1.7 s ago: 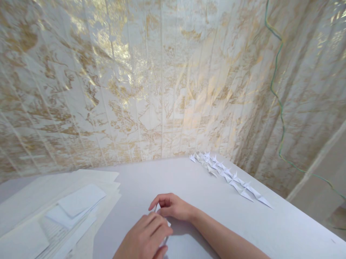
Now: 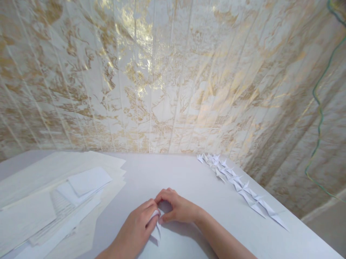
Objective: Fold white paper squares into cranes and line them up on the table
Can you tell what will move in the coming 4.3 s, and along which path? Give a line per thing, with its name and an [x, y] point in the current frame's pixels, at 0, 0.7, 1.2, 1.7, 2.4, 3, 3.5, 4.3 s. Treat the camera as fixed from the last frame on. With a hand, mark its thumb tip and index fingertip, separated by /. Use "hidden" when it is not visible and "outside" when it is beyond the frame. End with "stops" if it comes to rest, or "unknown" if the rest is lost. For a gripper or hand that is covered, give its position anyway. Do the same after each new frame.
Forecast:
partly folded white paper crane: [156, 227] [156, 227] [153, 226] [154, 224] [153, 209] [158, 210] [158, 206] [156, 208]
left hand: [159, 214]/[158, 223] [158, 211]/[157, 220] [159, 205]/[154, 220] [157, 205]/[153, 218] [161, 211]/[163, 210] [163, 210]/[166, 216] [161, 206]/[162, 216] [157, 203]/[158, 210]
right hand: [157, 226]/[155, 209] [155, 226]/[153, 210] [155, 227]/[152, 209] [151, 220]/[159, 215] [158, 212]/[152, 205] [161, 206]/[153, 212] [155, 202]/[153, 201] [153, 204]/[147, 201]

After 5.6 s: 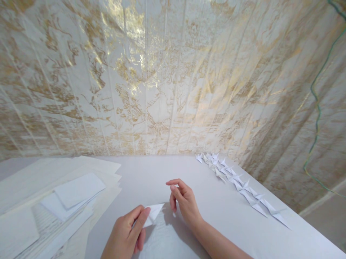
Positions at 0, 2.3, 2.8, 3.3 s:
right hand: [169, 187]/[163, 188] [153, 210]/[159, 188] [163, 215]/[153, 203] [168, 217]/[154, 208]

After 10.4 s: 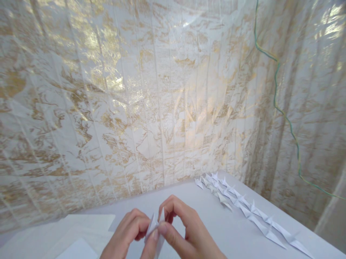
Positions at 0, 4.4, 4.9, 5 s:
partly folded white paper crane: [156, 232] [158, 224] [157, 252] [157, 247]
right hand: [158, 225]/[163, 229] [156, 214]/[159, 223] [154, 236]/[162, 247] [155, 235]/[162, 246]

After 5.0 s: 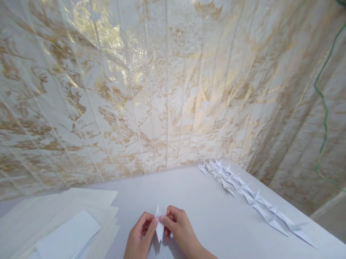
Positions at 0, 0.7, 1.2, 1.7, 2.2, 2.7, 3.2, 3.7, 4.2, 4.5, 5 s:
partly folded white paper crane: [159, 226] [162, 215] [160, 225] [160, 224] [161, 218] [163, 216] [167, 218] [165, 229] [164, 222] [163, 226] [162, 226]
left hand: [159, 219]/[158, 231] [152, 214]/[155, 214] [159, 219]/[158, 230] [161, 219]/[158, 232] [164, 221]/[164, 230] [165, 223]/[169, 225] [169, 228]/[171, 230] [166, 225]/[164, 237] [159, 220]/[156, 218] [161, 223]/[157, 224] [160, 224]/[157, 226]
right hand: [158, 216]/[164, 225] [166, 208]/[167, 218] [161, 215]/[166, 225] [160, 217]/[166, 225] [163, 216]/[168, 224] [166, 211]/[171, 220] [168, 209]/[169, 214] [162, 220]/[167, 226] [164, 214]/[169, 220] [160, 218]/[164, 222] [160, 220]/[161, 224]

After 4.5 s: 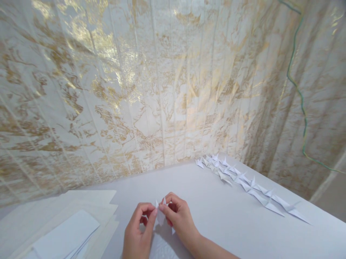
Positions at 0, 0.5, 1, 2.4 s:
right hand: [157, 205]/[161, 211] [157, 208]/[158, 212] [158, 208]/[157, 212] [158, 210]/[154, 212]

